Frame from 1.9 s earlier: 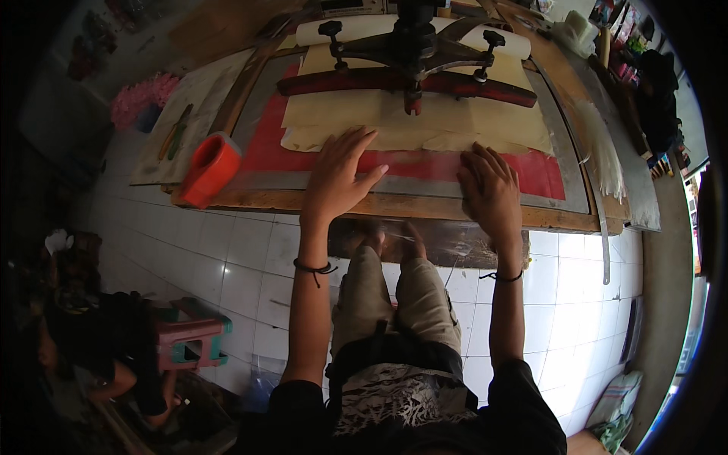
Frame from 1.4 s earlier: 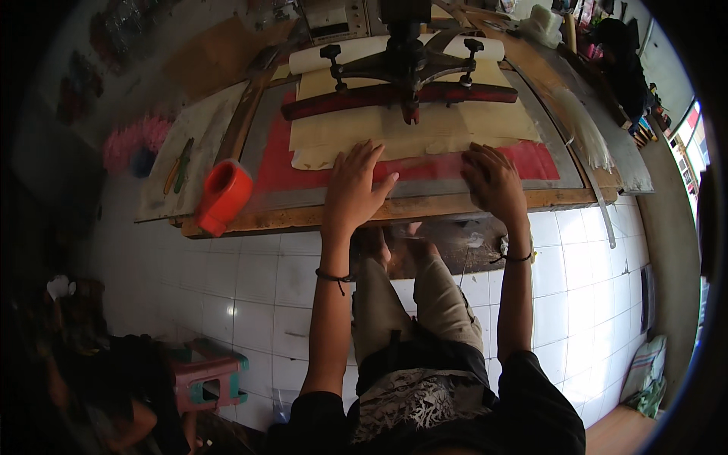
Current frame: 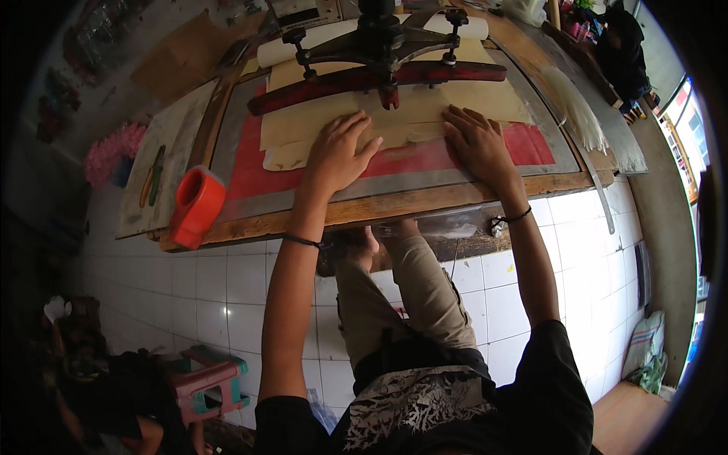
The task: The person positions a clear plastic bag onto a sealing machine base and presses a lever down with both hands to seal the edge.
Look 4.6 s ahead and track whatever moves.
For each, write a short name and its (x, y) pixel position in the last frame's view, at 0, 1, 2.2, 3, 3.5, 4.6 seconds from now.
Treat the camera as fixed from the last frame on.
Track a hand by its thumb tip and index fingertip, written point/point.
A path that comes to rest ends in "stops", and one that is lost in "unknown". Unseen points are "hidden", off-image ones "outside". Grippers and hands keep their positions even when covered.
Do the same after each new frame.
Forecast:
clear plastic bag: (412, 168) (406, 164) (407, 168) (409, 188) (412, 187) (406, 158)
left hand: (377, 141)/(366, 116) (379, 144)/(367, 121) (376, 144)/(368, 125) (381, 175)/(358, 141) (380, 173)/(355, 139) (372, 142)/(355, 113)
right hand: (447, 131)/(447, 113) (447, 133)/(446, 113) (449, 131)/(448, 122) (459, 157)/(459, 149) (460, 157)/(460, 148) (447, 116)/(443, 102)

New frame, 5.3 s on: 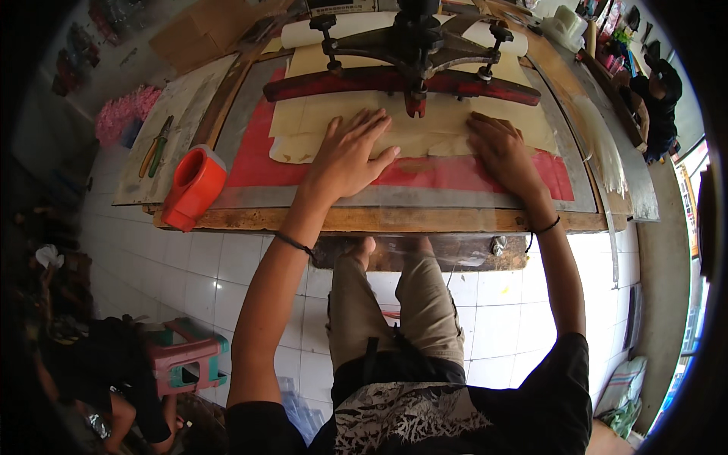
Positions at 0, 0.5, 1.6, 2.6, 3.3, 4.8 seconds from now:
clear plastic bag: (425, 176) (424, 176) (430, 178) (433, 174) (423, 171) (422, 195)
left hand: (393, 150)/(385, 117) (390, 149)/(384, 118) (399, 148)/(387, 117) (397, 148)/(385, 115) (397, 147)/(388, 115) (377, 155)/(372, 132)

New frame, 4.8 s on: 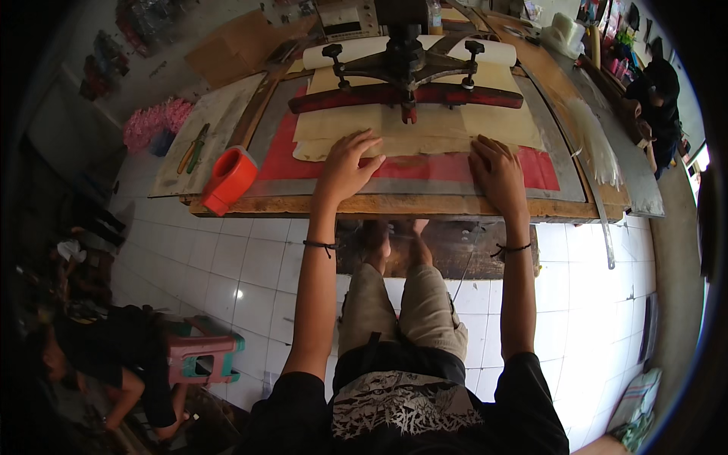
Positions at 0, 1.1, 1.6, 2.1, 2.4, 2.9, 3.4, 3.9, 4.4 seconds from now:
clear plastic bag: (421, 191) (422, 189) (422, 188) (422, 179) (421, 176) (420, 177) (423, 176) (421, 173) (425, 169)
left hand: (382, 157)/(379, 139) (381, 158)/(377, 139) (384, 157)/(378, 137) (393, 151)/(388, 130) (392, 155)/(390, 133) (388, 152)/(388, 135) (393, 154)/(390, 138) (389, 146)/(386, 126) (380, 132)/(387, 121)
right hand: (475, 155)/(477, 143) (475, 156)/(477, 144) (476, 156)/(479, 143) (461, 149)/(462, 132) (461, 152)/(460, 135) (461, 151)/(460, 135) (464, 149)/(464, 138) (461, 145)/(458, 127) (471, 131)/(466, 122)

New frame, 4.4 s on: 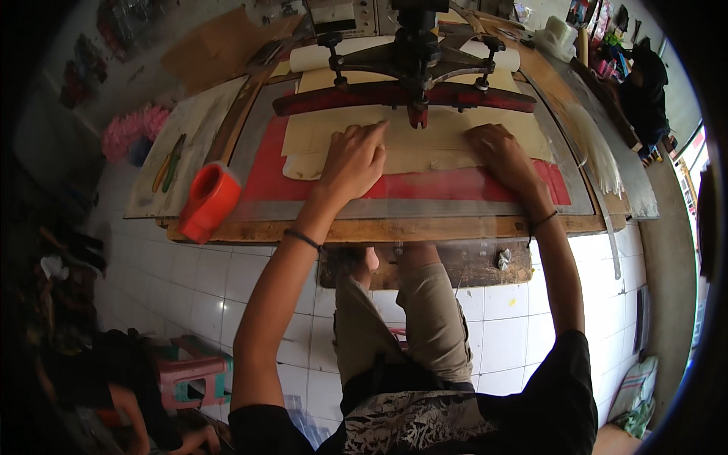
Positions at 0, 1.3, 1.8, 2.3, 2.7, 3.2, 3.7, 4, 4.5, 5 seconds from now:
clear plastic bag: (425, 184) (427, 190) (425, 190) (423, 190) (425, 192) (427, 191) (428, 190) (426, 193) (423, 210) (425, 211)
left hand: (377, 144)/(383, 131) (384, 155)/(387, 145) (383, 152)/(386, 146) (380, 149)/(383, 146) (381, 150)/(384, 145) (382, 152)/(385, 146) (383, 150)/(385, 144) (383, 150)/(385, 144) (385, 181)/(375, 154) (382, 181)/(372, 159)

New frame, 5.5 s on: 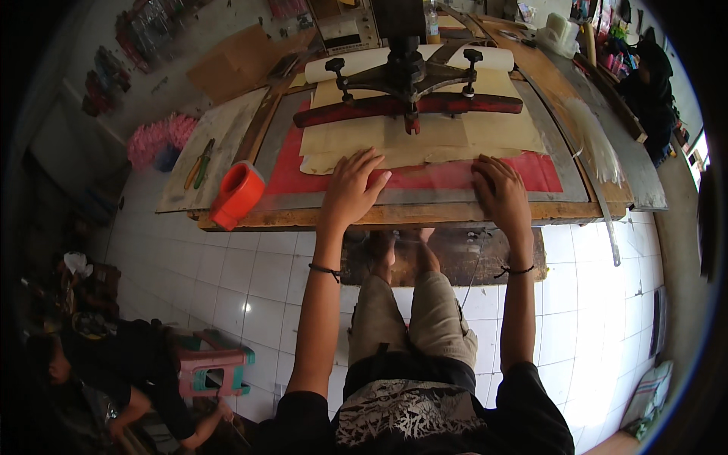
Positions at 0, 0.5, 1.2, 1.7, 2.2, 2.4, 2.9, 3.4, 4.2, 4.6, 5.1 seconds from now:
clear plastic bag: (428, 202) (426, 202) (426, 203) (427, 203) (429, 203) (431, 203) (428, 188) stops
left hand: (387, 174)/(379, 156) (385, 177)/(378, 158) (385, 179)/(378, 160) (387, 178)/(379, 159) (388, 177)/(381, 159) (389, 177)/(381, 159) (397, 157)/(391, 139) (396, 158)/(395, 146) (394, 160)/(390, 138) stops

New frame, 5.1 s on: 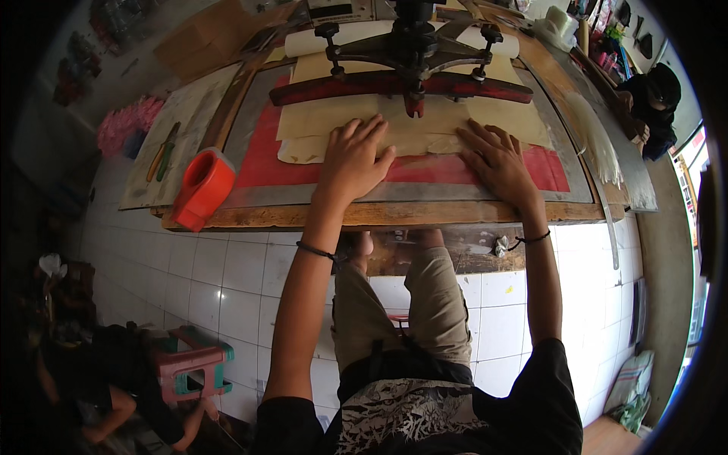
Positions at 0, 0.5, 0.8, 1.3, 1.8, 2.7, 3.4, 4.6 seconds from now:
clear plastic bag: (425, 179) (422, 178) (421, 179) (421, 179) (424, 177) (415, 192) (417, 202) (418, 207)
left hand: (389, 149)/(382, 121) (387, 150)/(382, 121) (389, 148)/(382, 121) (387, 150)/(382, 124) (389, 147)/(383, 125) (389, 148)/(381, 136) (379, 137)/(372, 129) (361, 123)/(367, 142)
right hand: (465, 155)/(461, 131) (465, 153)/(461, 130) (464, 152)/(463, 130) (462, 150)/(464, 130) (459, 136)/(462, 122) (452, 169)/(450, 153) (460, 155)/(466, 124) (474, 143)/(462, 137)

